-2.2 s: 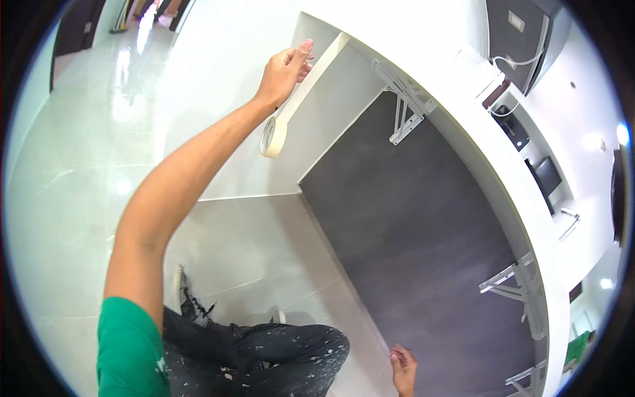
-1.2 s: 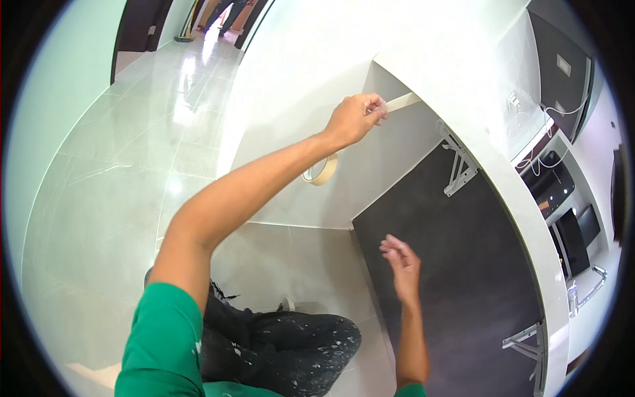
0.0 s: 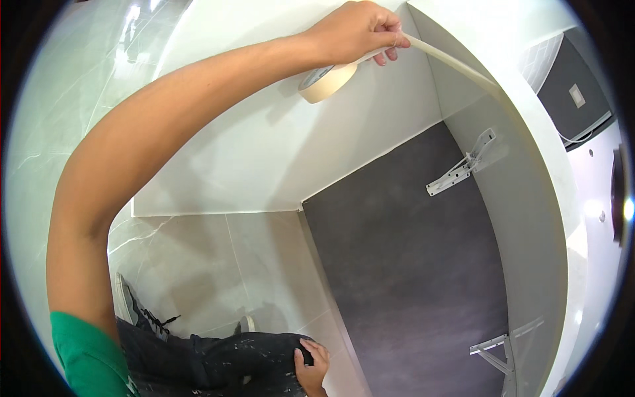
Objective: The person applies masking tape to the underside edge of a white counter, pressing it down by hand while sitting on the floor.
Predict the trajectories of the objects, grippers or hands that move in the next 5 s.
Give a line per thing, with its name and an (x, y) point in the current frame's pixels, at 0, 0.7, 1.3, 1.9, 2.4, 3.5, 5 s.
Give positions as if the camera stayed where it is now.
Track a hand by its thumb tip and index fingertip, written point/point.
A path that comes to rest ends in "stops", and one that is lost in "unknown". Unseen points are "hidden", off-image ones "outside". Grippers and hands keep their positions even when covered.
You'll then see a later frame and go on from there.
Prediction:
roll of beige masking tape: (326, 82) (355, 73) (345, 60) (335, 67) (331, 64) (333, 61) (334, 59)
left hand: (410, 45)/(397, 51) (417, 26)/(404, 34) (419, 20)/(403, 25) (409, 25)/(391, 31) (408, 23)/(392, 29) (411, 22)/(390, 27) (413, 20)/(391, 27)
right hand: (292, 352)/(303, 339) (447, 84)/(452, 74) (451, 50)/(445, 51) (450, 49)/(445, 50) (454, 45)/(442, 47) stops

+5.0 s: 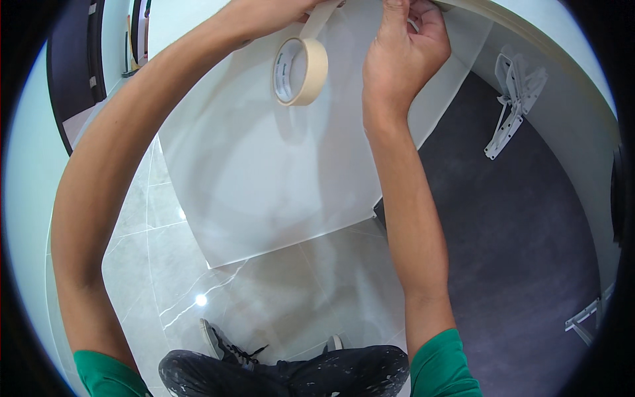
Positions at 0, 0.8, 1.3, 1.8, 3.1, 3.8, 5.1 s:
roll of beige masking tape: (301, 71) (305, 65) (306, 63) (309, 60) (316, 59) (319, 51) (312, 61)
left hand: outside/(332, 7) outside/(341, 3) outside/(337, 0) outside outside/(344, 1) outside outside
right hand: outside outside outside outside outside (321, 37)/(352, 22) (327, 28)/(326, 21)

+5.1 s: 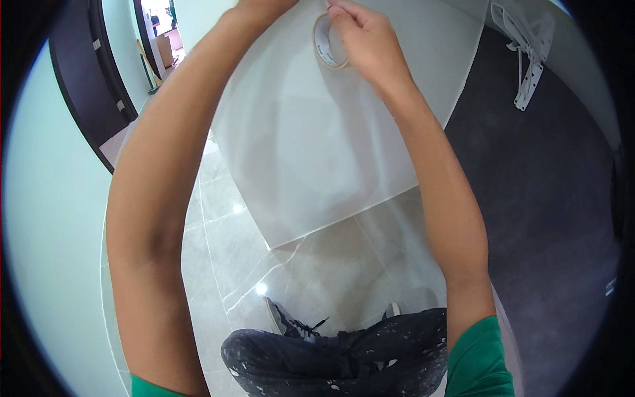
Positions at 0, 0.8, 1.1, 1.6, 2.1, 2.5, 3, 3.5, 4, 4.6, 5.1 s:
roll of beige masking tape: (333, 42) (345, 39) (341, 44) (335, 48) (334, 51) (342, 46) (335, 50) (342, 90) (402, 288) (404, 286) (414, 278)
left hand: outside outside outside outside outside outside outside outside outside/(320, 1) outside outside
right hand: (338, 12)/(336, 5) outside outside outside (337, 3)/(340, 7) (335, 5)/(342, 11) (334, 2)/(336, 8) (358, 51)/(366, 56) (416, 266)/(417, 269) (417, 271)/(417, 272) (419, 271)/(419, 272)

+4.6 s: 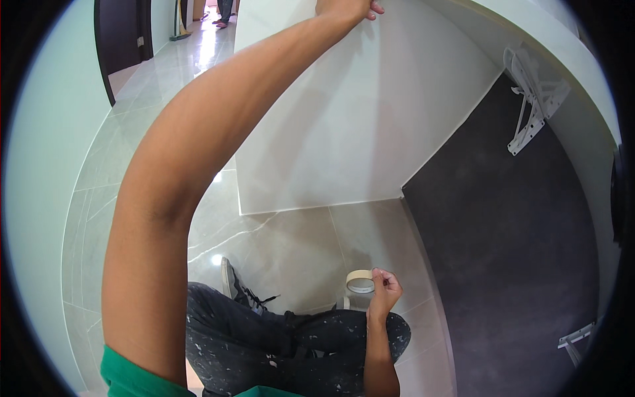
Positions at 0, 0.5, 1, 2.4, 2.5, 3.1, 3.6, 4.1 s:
roll of beige masking tape: (360, 282) (372, 278) (367, 278) (372, 275) (371, 278) (373, 277) (373, 275) (375, 269)
left hand: outside/(376, 3) outside outside outside/(383, 4) outside (428, 9)/outside (429, 9)/outside (454, 48)/(425, 11)
right hand: (376, 271)/(376, 272) (379, 272)/(378, 273) (380, 271)/(379, 271) (384, 270)/(384, 271) (384, 269)/(383, 270) (385, 269)/(384, 270) (386, 268)/(386, 269) (388, 260)/(386, 262)

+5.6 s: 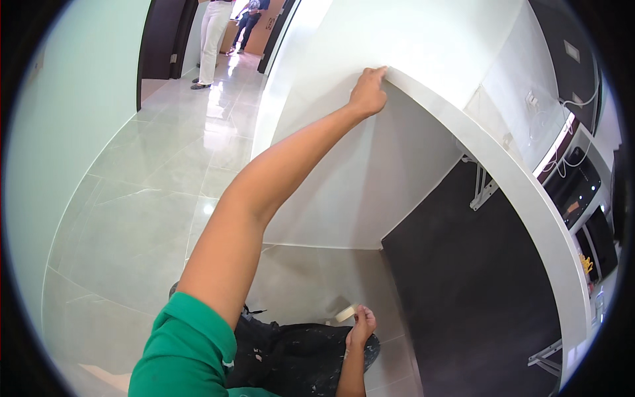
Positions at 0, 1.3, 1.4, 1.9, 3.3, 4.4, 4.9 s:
roll of beige masking tape: (347, 314) (343, 313) (341, 313) hidden (358, 327) (355, 325) (354, 348)
left hand: (374, 88)/(384, 69) (428, 146)/(445, 99) (443, 164)/(465, 112) (414, 313)/(449, 314) (344, 201)/(356, 190) (458, 239)/(477, 248) (342, 364)/(341, 360)
right hand: (360, 306)/(360, 308) (356, 306)/(355, 306) (355, 306)/(354, 306) (352, 305)/(356, 301) (368, 324)/(378, 319) (367, 328)/(376, 324) (357, 347)/(377, 337)

